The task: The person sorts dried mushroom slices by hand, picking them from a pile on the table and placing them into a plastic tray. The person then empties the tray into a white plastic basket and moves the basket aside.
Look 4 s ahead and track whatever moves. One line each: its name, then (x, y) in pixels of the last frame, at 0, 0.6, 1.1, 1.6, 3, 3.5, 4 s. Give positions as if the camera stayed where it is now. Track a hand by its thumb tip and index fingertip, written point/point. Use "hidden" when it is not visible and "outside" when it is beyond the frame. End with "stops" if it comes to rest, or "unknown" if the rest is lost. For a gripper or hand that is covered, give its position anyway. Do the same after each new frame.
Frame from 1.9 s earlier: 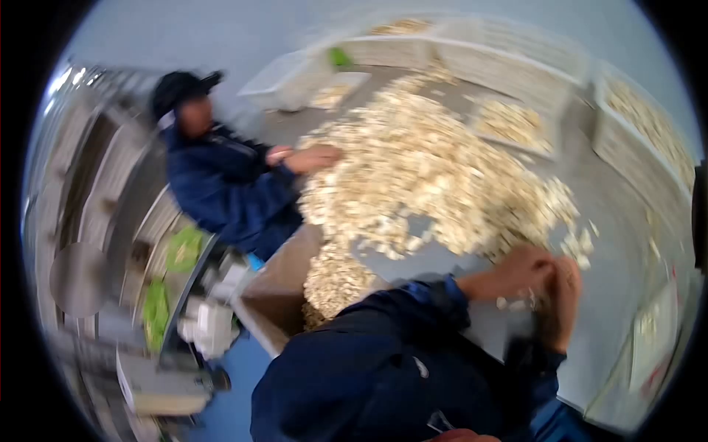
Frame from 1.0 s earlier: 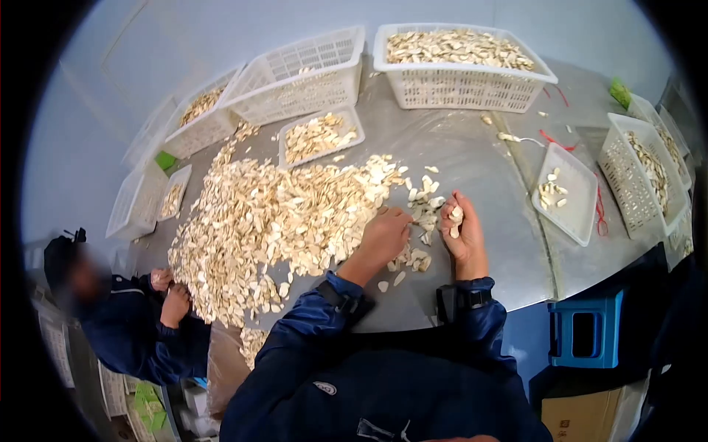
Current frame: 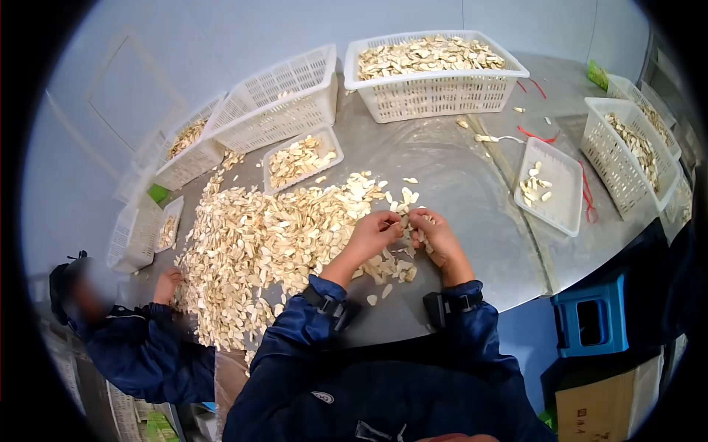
handful of dried mushroom slices: (420, 234) (443, 227) (427, 226) (449, 225) hidden hidden hidden
left hand: (398, 226)/(400, 221) (389, 217)/(390, 209) stops
right hand: (416, 215)/(412, 214) (443, 203)/(441, 202) (420, 213)/(417, 210) (453, 202)/(452, 199) unknown

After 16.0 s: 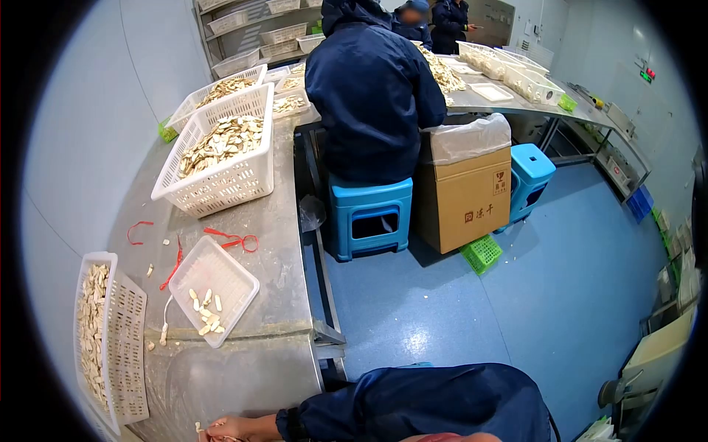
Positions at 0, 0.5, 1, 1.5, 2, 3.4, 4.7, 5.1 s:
left hand: (213, 437)/(204, 431) (213, 435)/(203, 430) (215, 436)/(196, 429) (212, 439)/(192, 433) outside/(194, 434) outside outside outside

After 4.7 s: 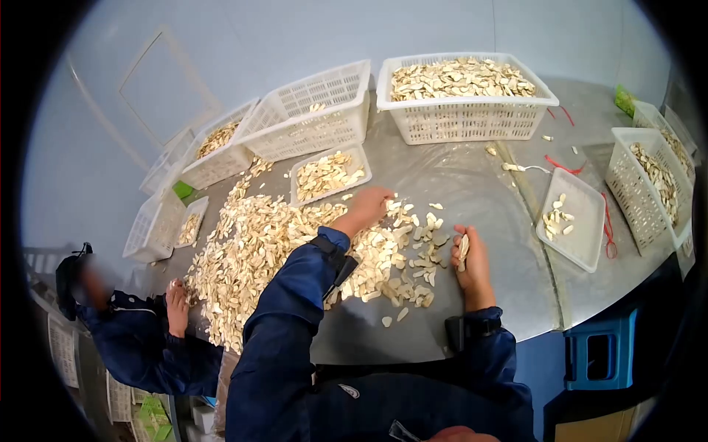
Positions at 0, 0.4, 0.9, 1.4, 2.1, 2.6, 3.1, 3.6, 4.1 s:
handful of dried mushroom slices: (464, 250) (458, 248) (465, 238) (481, 235) (474, 239) (476, 236) (466, 239) (471, 253) (463, 253)
left hand: (384, 203)/(390, 199) (395, 216)/(403, 207) (452, 219)/(451, 214) (456, 219)/(458, 213) (464, 242)/(462, 232) (464, 248)/(470, 226) (477, 250)/(480, 227) (477, 275)/(494, 240) (469, 272)/(490, 239)
right hand: (471, 227)/(456, 228) (461, 233)/(452, 229) (471, 224)/(458, 230) (477, 225)/(468, 224) (473, 227)/(464, 227) (470, 227)/(460, 231) (486, 226)/(462, 232) (483, 223)/(461, 240) (474, 220)/(453, 234)

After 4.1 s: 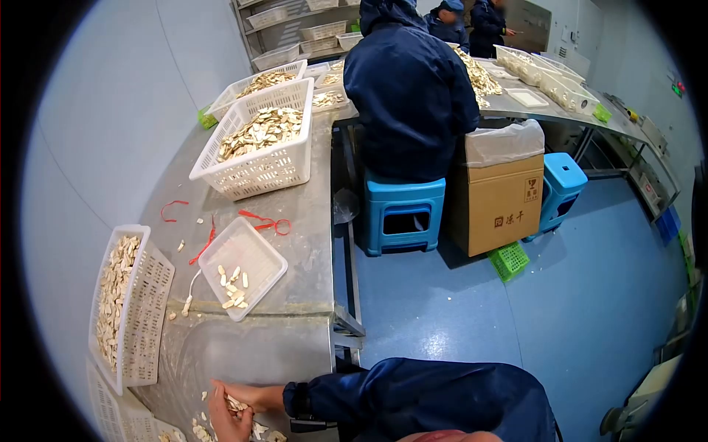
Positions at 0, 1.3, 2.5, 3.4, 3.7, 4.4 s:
handful of dried mushroom slices: (234, 403) (233, 389) (235, 390) (235, 381) stops
broad pale mushroom slice: hidden hidden (189, 421) (189, 421) (193, 416) (202, 407)
left hand: (248, 408)/(220, 384) (207, 432)/(191, 422) (181, 419)/(181, 413) (201, 413)/(199, 410) (228, 406)/(222, 404) (225, 401)/(227, 402)
right hand: (213, 378)/(221, 402) (220, 378)/(217, 381) (218, 384)/(216, 385) (220, 373)/(216, 373) stops

